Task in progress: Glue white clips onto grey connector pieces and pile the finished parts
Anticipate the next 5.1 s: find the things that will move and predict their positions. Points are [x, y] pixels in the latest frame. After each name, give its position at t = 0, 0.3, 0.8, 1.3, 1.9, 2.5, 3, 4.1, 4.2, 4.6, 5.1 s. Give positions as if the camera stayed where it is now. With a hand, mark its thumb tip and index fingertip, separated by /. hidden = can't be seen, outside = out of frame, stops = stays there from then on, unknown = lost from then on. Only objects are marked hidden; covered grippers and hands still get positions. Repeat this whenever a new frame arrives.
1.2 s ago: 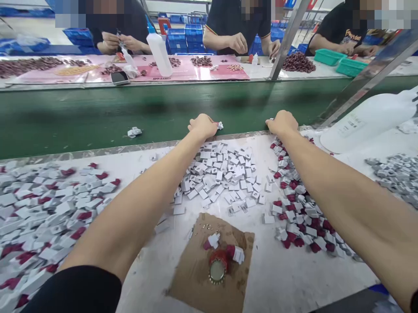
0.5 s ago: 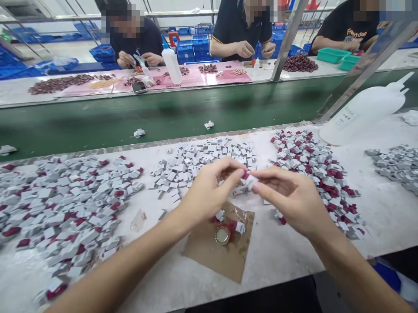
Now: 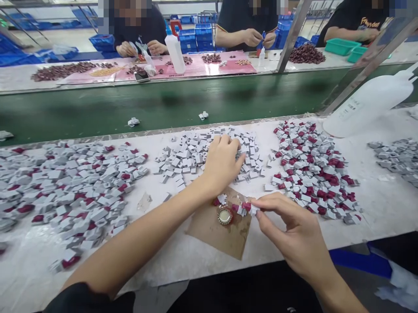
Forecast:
grey and maroon connector piece: [250, 207] [230, 217] [230, 219] [259, 188] [252, 192] [235, 110] hidden [160, 117] stops
grey and maroon connector piece: hidden [303, 115] [303, 115] [303, 115] [303, 115] [303, 115] [262, 107] [238, 218] [234, 220] [227, 217] [237, 192]
small white clip: hidden hidden [214, 171] [237, 185] [244, 190] hidden hidden hidden hidden hidden hidden
small white clip: hidden hidden hidden hidden hidden hidden hidden [213, 175] [213, 182] [213, 177] [228, 178]
left hand: [242, 154]/[239, 151] [242, 157]/[244, 155] [220, 174]/[216, 169] [245, 190]/[244, 183] [256, 196]/[250, 192] [240, 113]/[233, 115] [229, 122]/[227, 115] [223, 178]/[216, 172] [221, 182]/[216, 177] [223, 180]/[215, 174] [237, 181]/[231, 175]
right hand: [258, 210]/[250, 208] [240, 221]/[225, 219] [235, 221]/[226, 222] [263, 187]/[260, 182] [254, 193]/[252, 187] [278, 119]/[275, 106] [265, 113]/[264, 113] [248, 220]/[241, 215] [244, 221]/[236, 217] [236, 218]/[228, 225] [253, 195]/[251, 189]

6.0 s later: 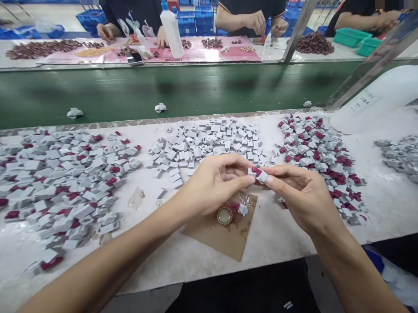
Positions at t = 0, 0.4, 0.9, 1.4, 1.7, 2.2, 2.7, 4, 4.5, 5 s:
grey and maroon connector piece: [260, 175] [237, 102] [194, 101] [122, 101] stops
grey and maroon connector piece: [308, 104] [308, 104] [285, 94] [278, 145] [278, 178] [236, 214] [255, 222] [216, 223] [225, 206] [232, 207]
small white clip: hidden hidden hidden [241, 127] [224, 160] [202, 182] [202, 193] [196, 197] [222, 191] [240, 187]
left hand: [265, 179]/[260, 176] [238, 112]/[234, 109] [231, 113]/[230, 107] [244, 130]/[243, 128] [231, 162]/[231, 161] [203, 185]/[208, 181] [201, 194]/[207, 191] [204, 202]/[204, 194] [230, 197]/[229, 188] [254, 193]/[246, 187]
right hand: [261, 177]/[260, 172] [295, 103]/[294, 101] [283, 102]/[283, 100] [275, 150]/[269, 149] [275, 180]/[268, 174] [248, 207]/[245, 206] [271, 228]/[263, 225] [241, 219]/[230, 225] [256, 194]/[254, 192] [259, 190]/[256, 184]

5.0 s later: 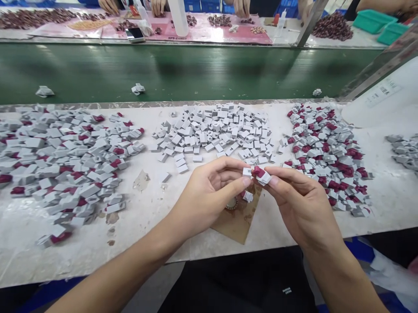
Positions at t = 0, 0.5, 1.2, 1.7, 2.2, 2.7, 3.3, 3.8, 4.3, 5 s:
grey and maroon connector piece: [261, 175] [261, 169] [217, 87] [122, 77] stops
grey and maroon connector piece: [317, 92] [317, 92] [294, 112] [284, 121] [296, 151] [276, 208] [236, 203] [235, 202] [267, 175] [259, 182]
small white clip: hidden hidden hidden hidden [235, 121] [204, 191] [213, 189] [214, 187] [246, 176] [253, 179]
left hand: [263, 178]/[254, 173] [262, 172]/[258, 170] [221, 89]/[214, 87] [228, 126]/[242, 132] [242, 125]/[235, 123] [211, 194]/[204, 190] [222, 192]/[217, 189] [221, 189]/[218, 187] [259, 177]/[252, 175] [265, 182]/[261, 180]
right hand: [267, 175]/[264, 170] [263, 168]/[260, 165] [285, 93]/[285, 89] [278, 119]/[274, 114] [301, 144]/[283, 153] [283, 220]/[272, 210] [245, 209]/[238, 212] [244, 206]/[236, 213] [276, 171]/[273, 174] [270, 184]/[270, 182]

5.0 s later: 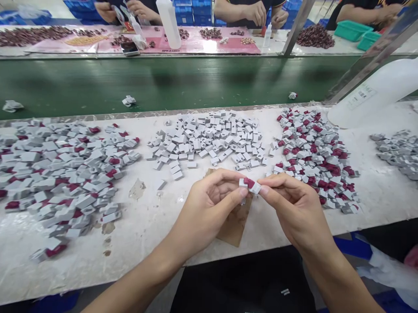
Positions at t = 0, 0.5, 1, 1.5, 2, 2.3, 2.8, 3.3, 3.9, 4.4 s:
large white glue bottle: [374, 94] [374, 94] [374, 94] [374, 94] [367, 89] outside [301, 247] [289, 255] [298, 257] [295, 261]
grey and maroon connector piece: [252, 185] [231, 145] [182, 104] [153, 103] [153, 103] [153, 103] [153, 103] [153, 103] [153, 103] hidden
grey and maroon connector piece: [293, 96] [293, 96] [293, 96] [353, 66] hidden hidden hidden hidden hidden hidden
left hand: [254, 185]/[251, 183] [243, 139]/[241, 142] [194, 88]/[182, 98] [257, 87]/[246, 74] [371, 107]/[366, 79] outside outside/[291, 217] outside/[266, 226] [301, 311]/[265, 223] outside/[266, 225]
right hand: [259, 186]/[259, 185] [275, 145]/[274, 138] [285, 94]/[283, 89] [341, 72]/[335, 85] [372, 87]/[365, 93] outside outside/[286, 214] [289, 289]/[265, 226] [279, 261]/[270, 228] [272, 261]/[269, 235]

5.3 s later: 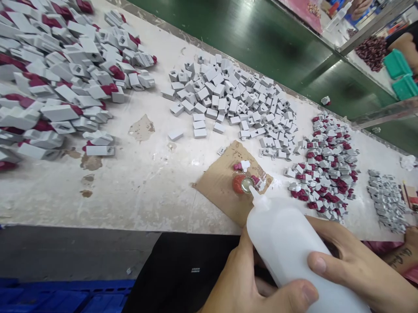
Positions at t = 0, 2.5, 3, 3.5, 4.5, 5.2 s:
large white glue bottle: [294, 254] outside [396, 138] stops
grey and maroon connector piece: [325, 101] [325, 101] [325, 101] [323, 113] [318, 144] [291, 172]
left hand: [322, 288]/[275, 217] outside [371, 126]/[374, 115] [292, 74]/[287, 71] [347, 142]/[331, 145] [276, 130]/[277, 125]
right hand: [296, 254]/[275, 234] outside [392, 156]/[393, 159] [347, 159]/[332, 151] [331, 150]/[330, 142] [302, 176]/[302, 172]

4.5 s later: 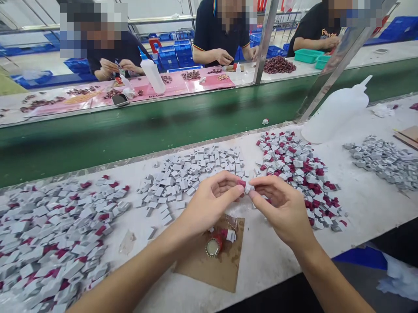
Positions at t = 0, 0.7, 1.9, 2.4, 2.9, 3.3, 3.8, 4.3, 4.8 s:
grey and maroon connector piece: [246, 186] [235, 222] [205, 263] [229, 217] [235, 203] [229, 212] [222, 213] [227, 207] [218, 217]
small white clip: hidden hidden [218, 182] [209, 196] [219, 196] [212, 198] [214, 202] [218, 198] [222, 204]
left hand: [250, 186]/[247, 189] [227, 179]/[225, 175] [218, 186]/[222, 183] [214, 196]/[213, 191] [222, 194]/[222, 197] [216, 199]/[215, 195] [224, 209]/[223, 199] [230, 207]/[224, 196] [236, 216]/[229, 206]
right hand: [250, 191]/[246, 186] [245, 223]/[243, 219] [230, 257]/[223, 260] [243, 211]/[245, 202] [244, 195]/[241, 192] [240, 204]/[240, 196] [237, 205]/[238, 197] [240, 199]/[240, 192] [235, 207]/[231, 202]

